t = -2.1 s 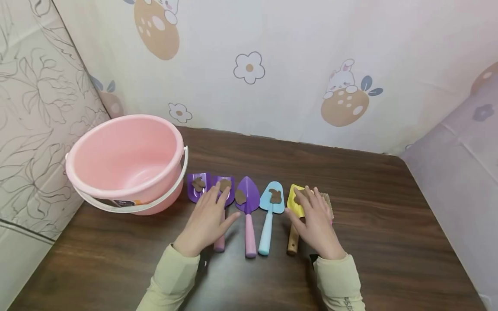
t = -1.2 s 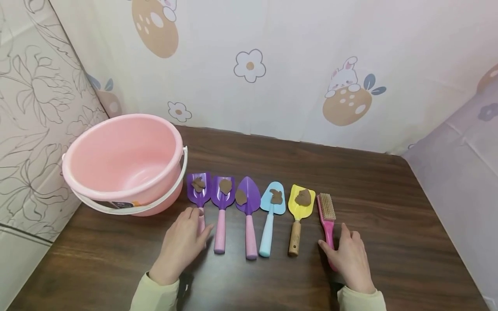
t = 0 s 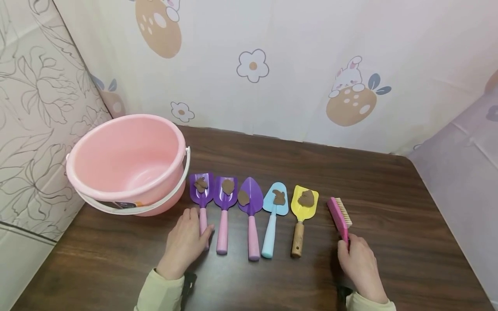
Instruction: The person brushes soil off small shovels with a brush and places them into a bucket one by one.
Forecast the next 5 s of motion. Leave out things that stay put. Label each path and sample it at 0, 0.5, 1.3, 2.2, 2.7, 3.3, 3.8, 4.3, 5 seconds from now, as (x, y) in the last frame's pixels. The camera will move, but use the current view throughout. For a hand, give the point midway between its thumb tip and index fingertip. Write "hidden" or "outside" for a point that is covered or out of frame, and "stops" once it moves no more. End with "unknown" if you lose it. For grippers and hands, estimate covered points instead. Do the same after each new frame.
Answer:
pink scrub brush: (342, 225) (343, 225) (341, 216) (331, 218) (326, 215) (305, 211) (283, 218) (271, 221) (274, 214)
purple square shovel with pink handle: (202, 206) (202, 206) (202, 206) (200, 205) (202, 201) (230, 207) (245, 214) (249, 218) (248, 218)
irregular brown soil clump: (202, 185) (202, 185) (202, 185) (200, 185) (204, 180) (237, 189) (255, 197) (263, 201) (265, 201)
left hand: (211, 221) (211, 221) (210, 220) (206, 218) (209, 218) (234, 228) (249, 239) (254, 243) (256, 245)
right hand: (354, 243) (361, 234) (358, 237) (349, 238) (344, 235) (324, 236) (305, 242) (294, 243) (299, 238)

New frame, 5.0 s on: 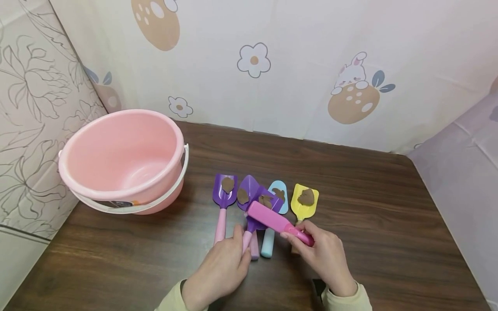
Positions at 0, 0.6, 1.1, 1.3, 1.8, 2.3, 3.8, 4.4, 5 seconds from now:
pink scrub brush: (280, 224) (314, 205) (307, 209) (294, 214) (275, 230) (276, 230) (271, 233) (294, 216) (299, 207)
irregular brown soil clump: (265, 201) (276, 212) (286, 221) stops
right hand: (299, 239) (329, 221) (324, 228) (314, 234) (294, 242) (294, 239) (286, 244) (304, 229) (313, 224)

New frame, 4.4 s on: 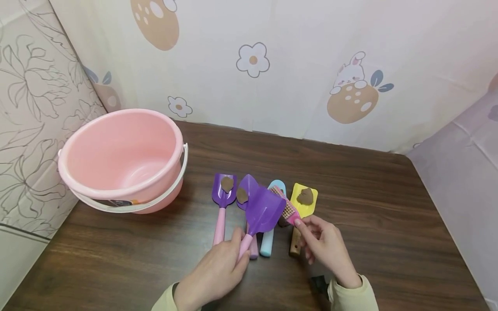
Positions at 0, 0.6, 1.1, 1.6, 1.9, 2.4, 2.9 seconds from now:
pink scrub brush: (293, 215) (298, 207) (300, 209) (297, 212) stops
purple square shovel with pink handle: (254, 228) (248, 227) (221, 203) (193, 177) (167, 156) (134, 130) (131, 124)
left hand: (255, 249) (251, 246) (227, 224) (202, 199) (177, 179) (146, 151) (128, 142)
right hand: (303, 227) (312, 223) (315, 226) (314, 229) stops

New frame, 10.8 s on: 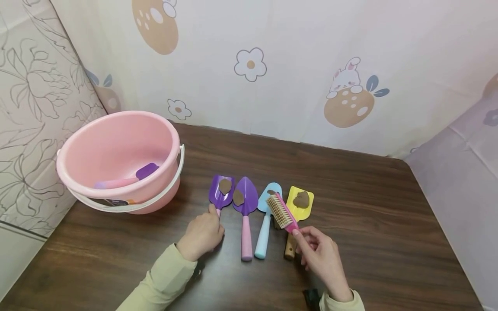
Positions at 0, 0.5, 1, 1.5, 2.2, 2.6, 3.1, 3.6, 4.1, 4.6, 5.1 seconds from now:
pink scrub brush: (286, 219) (285, 219) (282, 220) (277, 222) (271, 228) (266, 232) (267, 232) (277, 225) (299, 214) (275, 227) (274, 227)
purple square shovel with pink handle: (219, 208) (214, 210) (218, 212) (227, 217) (236, 222) (239, 225) (242, 229) stops
rounded brown soil clump: (224, 185) (223, 190) (227, 190) (237, 194) (248, 199) (253, 202) (256, 205) (263, 198) hidden hidden hidden
left hand: (223, 219) (219, 221) (224, 222) (233, 229) (243, 236) (247, 238) (249, 242) stops
right hand: (302, 235) (301, 235) (298, 236) (293, 237) (289, 240) (286, 243) (284, 244) (292, 238) (313, 227) (293, 238) (291, 240)

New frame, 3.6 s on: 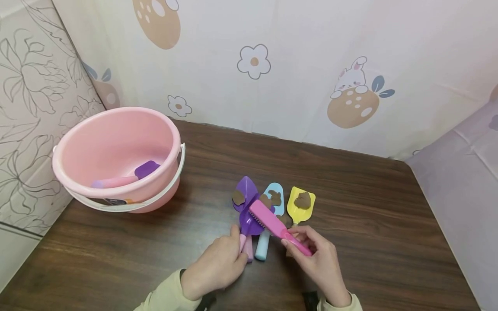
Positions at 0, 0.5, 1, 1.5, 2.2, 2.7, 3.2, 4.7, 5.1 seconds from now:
pink scrub brush: (279, 227) (301, 215) (277, 229) (276, 229) (300, 215) (278, 229) (268, 240) (265, 240) (279, 238)
right hand: (294, 241) (315, 229) (295, 241) (293, 242) (315, 228) (294, 240) (287, 253) (282, 252) (287, 245)

